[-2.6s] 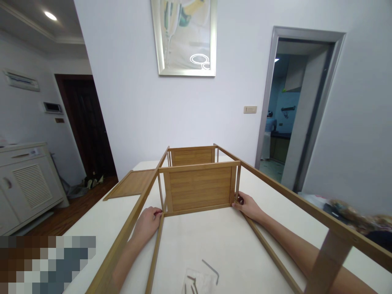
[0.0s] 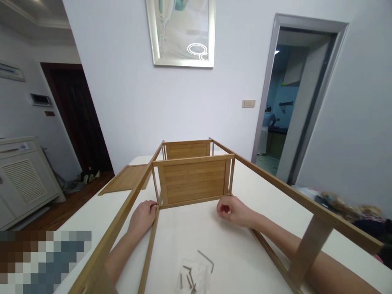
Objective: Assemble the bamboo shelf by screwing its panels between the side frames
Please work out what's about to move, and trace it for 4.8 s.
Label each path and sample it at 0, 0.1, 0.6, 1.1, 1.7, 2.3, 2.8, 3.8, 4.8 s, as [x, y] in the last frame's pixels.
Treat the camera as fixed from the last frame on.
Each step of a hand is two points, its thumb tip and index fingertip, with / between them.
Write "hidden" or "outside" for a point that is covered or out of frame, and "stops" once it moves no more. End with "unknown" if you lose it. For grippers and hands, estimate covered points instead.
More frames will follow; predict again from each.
clear plastic bag of screws: [192, 277] [192, 277] [192, 277] [200, 268] [201, 264] [201, 264] [202, 259] stops
brass-colored screw: hidden hidden hidden hidden [194, 253] [197, 249] [204, 231] [235, 196] [233, 194]
left hand: [154, 204]/[157, 206] [157, 203]/[157, 205] [192, 263]/[195, 257] [193, 249]/[195, 251] [189, 250]/[193, 251] [193, 241]/[195, 248] [201, 228]/[200, 234] [204, 216]/[206, 204] [200, 213]/[203, 204]
right hand: [222, 214]/[220, 214] [216, 231]/[213, 231] [211, 254]/[209, 241] [211, 257]/[205, 245] [210, 256]/[203, 244] [209, 253]/[202, 241] [206, 235]/[203, 234] [238, 195]/[236, 197] [234, 194]/[231, 196]

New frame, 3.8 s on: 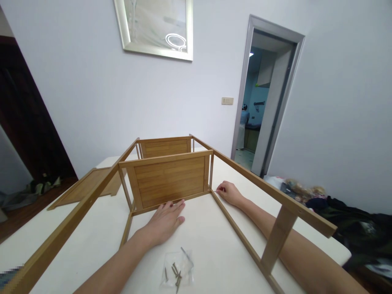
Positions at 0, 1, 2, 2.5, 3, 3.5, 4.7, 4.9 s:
left hand: [184, 217]/[186, 203] [179, 213]/[183, 203] [177, 215]/[180, 210] [177, 215]/[180, 211] [177, 216]/[180, 211] [177, 216]/[180, 211] [165, 222]/[171, 215] [167, 222]/[171, 215]
right hand: [218, 190]/[217, 192] [215, 189]/[212, 192] [215, 190]/[212, 189] [216, 192]/[213, 190] [216, 191]/[212, 192] [216, 192]/[212, 191] [210, 194]/[208, 194] [211, 195]/[208, 192]

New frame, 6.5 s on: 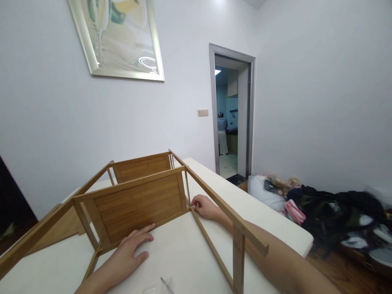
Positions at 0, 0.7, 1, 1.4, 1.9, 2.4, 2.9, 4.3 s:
bamboo shelf frame with panels: [138, 206] [142, 205] [142, 205] [143, 205] [145, 203] [146, 202] stops
left hand: [145, 252]/[152, 242] [145, 252]/[154, 239] [145, 253]/[155, 239] [144, 253]/[155, 239] [144, 254]/[157, 239] [145, 254]/[157, 238] [148, 253]/[158, 237] [148, 252]/[160, 235]

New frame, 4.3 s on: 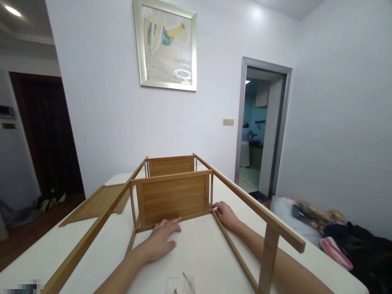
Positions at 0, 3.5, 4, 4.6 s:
bamboo shelf frame with panels: [174, 198] [214, 194] [211, 194] [211, 196]
brass-colored screw: [214, 210] [207, 247] stops
left hand: [170, 245]/[181, 233] [199, 217]/[202, 222] [207, 226]/[210, 232] [214, 234]/[217, 240]
right hand: [217, 209]/[212, 208] [295, 242]/[292, 235] [291, 222]/[290, 214] [289, 215]/[287, 209]

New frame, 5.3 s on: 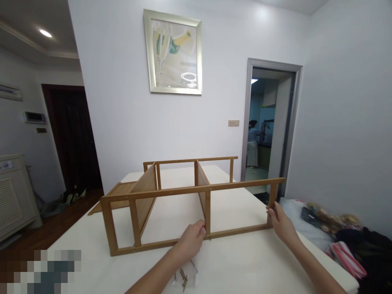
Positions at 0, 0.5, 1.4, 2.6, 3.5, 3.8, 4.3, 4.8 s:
left hand: [204, 228]/[208, 233] [188, 232]/[192, 232] [191, 233]/[194, 238] [205, 190]/[211, 186] stops
right hand: [271, 208]/[270, 203] [215, 241]/[213, 244] [213, 217]/[212, 219] [215, 193]/[212, 187] [215, 192]/[210, 191] [212, 189]/[212, 194] [212, 191]/[210, 189] [215, 192]/[211, 191]

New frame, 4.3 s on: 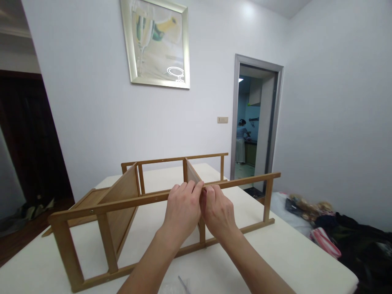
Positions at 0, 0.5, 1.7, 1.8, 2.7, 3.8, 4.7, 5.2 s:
clear plastic bag of screws: [176, 287] [176, 287] [176, 287] [176, 287] [176, 287] outside [177, 289] outside
metal hex key: [184, 284] [184, 284] [184, 284] [184, 284] [184, 284] [180, 279] [182, 261] [184, 278]
left hand: [195, 192]/[203, 183] [195, 192]/[203, 183] [191, 194]/[201, 182] [191, 194]/[201, 182] [170, 273]/[180, 269] [173, 272]/[179, 278] [170, 256]/[176, 261] [176, 272]/[183, 277]
right hand: [206, 193]/[203, 191] [209, 193]/[203, 193] [209, 246]/[207, 251] [207, 245]/[208, 251] [196, 262]/[193, 261] outside/[179, 285] [199, 282]/[188, 262] [195, 287]/[183, 285]

